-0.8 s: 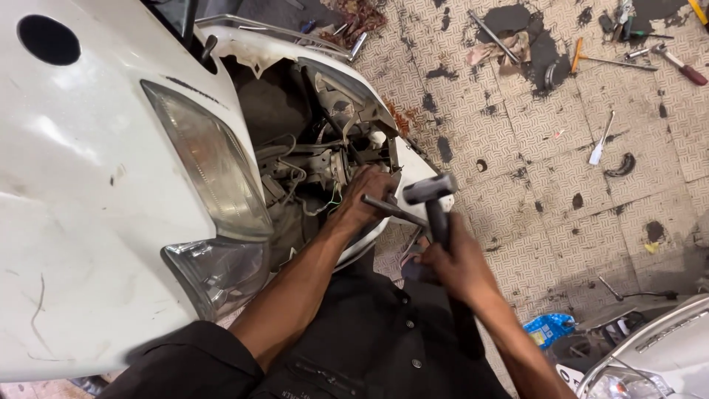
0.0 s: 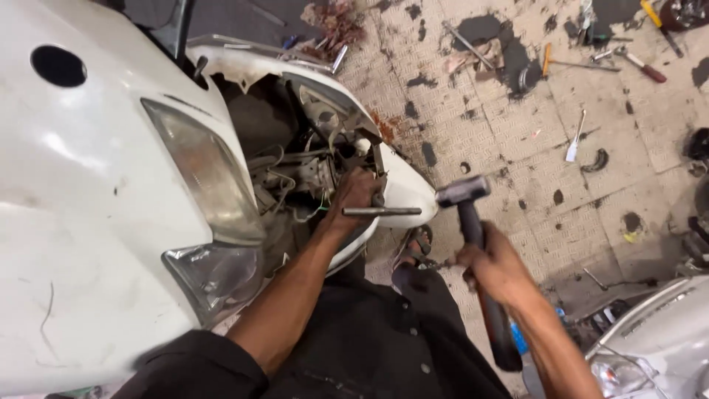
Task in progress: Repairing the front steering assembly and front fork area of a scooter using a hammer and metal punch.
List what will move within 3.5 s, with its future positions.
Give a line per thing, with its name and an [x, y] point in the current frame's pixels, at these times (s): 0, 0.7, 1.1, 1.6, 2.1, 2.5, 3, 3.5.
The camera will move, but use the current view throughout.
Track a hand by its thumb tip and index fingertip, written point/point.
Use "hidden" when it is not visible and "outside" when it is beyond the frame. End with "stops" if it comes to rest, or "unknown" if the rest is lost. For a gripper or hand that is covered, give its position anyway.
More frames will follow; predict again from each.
hammer with black handle: [474, 235] [594, 141] [475, 215] [465, 210] [612, 145] [502, 283] [486, 297] [480, 306]
left hand: [379, 194]/[375, 193] [386, 186]/[377, 192] [384, 181]/[387, 178] [382, 193]/[385, 191] [384, 192]/[385, 188] [384, 204]/[383, 186] [397, 178]/[383, 191] [379, 178]/[370, 192]
right hand: [462, 246]/[469, 226] [551, 159]/[576, 137] [455, 229]/[466, 227] [460, 224]/[463, 214] [542, 158]/[551, 155] [488, 308]/[496, 305] [477, 312]/[478, 313] [470, 319]/[474, 322]

